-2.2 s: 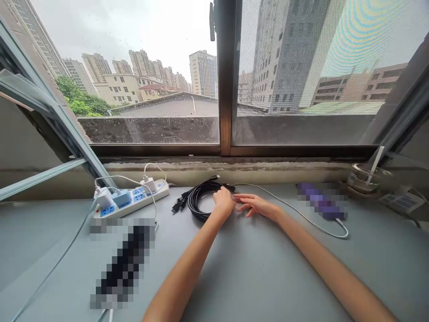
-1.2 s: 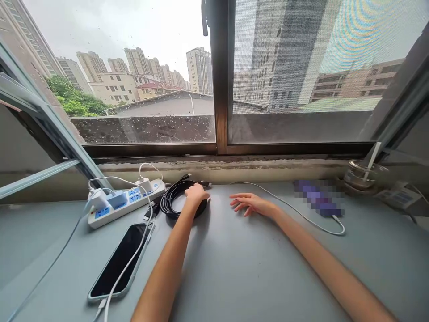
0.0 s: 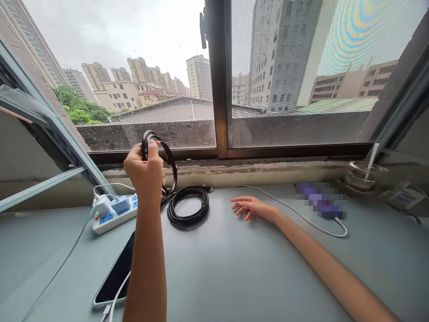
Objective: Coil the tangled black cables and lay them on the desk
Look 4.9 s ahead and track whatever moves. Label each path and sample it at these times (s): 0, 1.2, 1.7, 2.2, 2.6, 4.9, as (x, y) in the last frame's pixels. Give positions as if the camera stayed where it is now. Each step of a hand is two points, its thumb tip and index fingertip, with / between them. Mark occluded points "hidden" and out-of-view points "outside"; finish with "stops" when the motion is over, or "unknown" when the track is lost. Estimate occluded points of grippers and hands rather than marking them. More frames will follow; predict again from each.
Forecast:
black cable: (161, 167) (238, 172) (230, 161) (229, 166) (245, 178) (272, 185)
left hand: (155, 138)/(160, 144) (227, 154)/(221, 140) (187, 143)/(180, 125) (158, 123)/(151, 122) (184, 139)/(185, 137) (239, 164)/(211, 179)
right hand: (237, 203)/(230, 203) (255, 178)/(260, 173) (317, 136)/(305, 124) (377, 118)/(353, 116) (352, 133)/(343, 124) (363, 127)/(360, 125)

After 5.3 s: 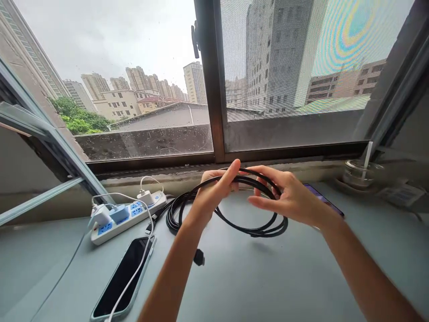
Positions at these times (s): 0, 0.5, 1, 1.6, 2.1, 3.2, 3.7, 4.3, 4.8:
black cable: (249, 202) (280, 187) (277, 179) (259, 177) (282, 174) (253, 175) (253, 187) (248, 198) (253, 196)
left hand: (242, 162)/(236, 190) (246, 170)/(241, 163) (248, 167)/(245, 181) (233, 167)/(220, 187) (260, 187)/(266, 204) (234, 163)/(233, 167) (213, 156)/(240, 180) (232, 159)/(235, 165) (243, 168)/(243, 185)
right hand: (248, 199)/(240, 178) (282, 161)/(278, 153) (302, 157)/(307, 147) (270, 165)/(264, 157) (296, 167)/(292, 149) (268, 164)/(275, 138) (267, 166)/(257, 152) (254, 174)/(250, 161) (262, 167)/(258, 158)

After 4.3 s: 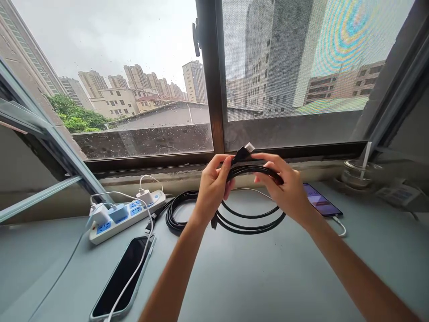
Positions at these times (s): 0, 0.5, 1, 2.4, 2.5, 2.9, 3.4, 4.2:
black cable: (249, 197) (255, 195) (253, 200) (260, 204) (261, 201) (256, 198) (249, 179) (241, 210)
left hand: (233, 158)/(237, 164) (244, 167)/(244, 183) (246, 168)/(236, 193) (247, 166)/(241, 192) (250, 173)/(231, 196) (243, 175)/(235, 194) (229, 162)/(225, 180) (228, 215)/(223, 216)
right hand: (255, 173)/(251, 159) (263, 166)/(259, 157) (259, 170)/(258, 175) (258, 173)/(255, 168) (262, 167)/(260, 162) (267, 156)/(268, 157) (264, 158)/(258, 154) (250, 197)/(249, 194)

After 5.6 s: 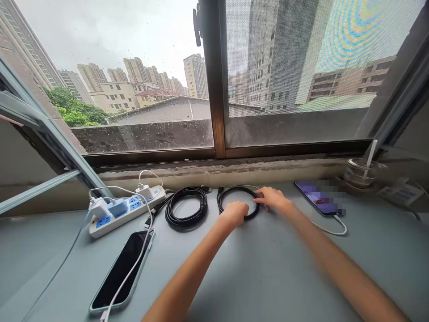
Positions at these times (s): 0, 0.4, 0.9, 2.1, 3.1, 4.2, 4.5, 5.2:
black cable: (186, 207) (186, 207) (186, 207) (187, 208) (190, 207) (250, 203) (263, 227) (267, 214)
left hand: (239, 219)/(246, 218) (239, 221)/(245, 218) (227, 194)/(223, 198) (204, 187)/(199, 195) (187, 189)/(187, 184) (236, 168)/(241, 156) (267, 184)/(269, 184) (255, 169)/(258, 187)
right hand: (255, 200)/(254, 194) (254, 200)/(254, 195) (253, 197)/(253, 193) (255, 189)/(255, 191) (254, 192)/(254, 192) (262, 169)/(259, 176) (259, 171)/(247, 191) (255, 178)/(251, 179)

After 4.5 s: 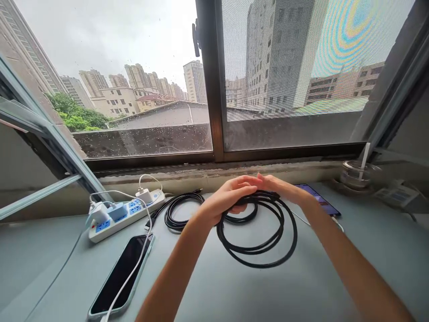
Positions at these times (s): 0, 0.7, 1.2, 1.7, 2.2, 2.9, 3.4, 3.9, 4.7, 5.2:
black cable: (257, 227) (260, 215) (251, 216) (228, 185) (224, 181) (230, 187) (241, 196) (265, 198) (277, 192) (262, 191)
left hand: (263, 187)/(266, 187) (252, 173)/(255, 190) (253, 178)/(245, 196) (216, 162)/(219, 161) (198, 151)/(197, 170) (244, 166)/(234, 165) (264, 182)/(258, 181) (281, 225)/(294, 224) (249, 174)/(244, 169) (237, 170)/(233, 158)
right hand: (256, 174)/(245, 194) (252, 181)/(248, 182) (253, 187)/(251, 188) (270, 166)/(267, 166) (294, 148)/(293, 138) (260, 170)/(256, 150) (267, 159)/(247, 172) (263, 171)/(258, 181) (295, 155)/(295, 185) (288, 154)/(282, 171)

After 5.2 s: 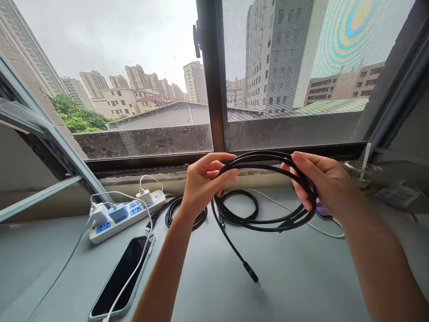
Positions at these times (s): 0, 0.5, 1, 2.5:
black cable: (265, 191) (265, 195) (251, 208) (248, 233)
left hand: (239, 170)/(235, 159) (224, 164)/(239, 174) (217, 175)/(223, 172) (272, 208)/(248, 215)
right hand: (290, 154)/(284, 172) (311, 150)/(296, 168) (346, 137)/(325, 144) (262, 179)/(265, 199)

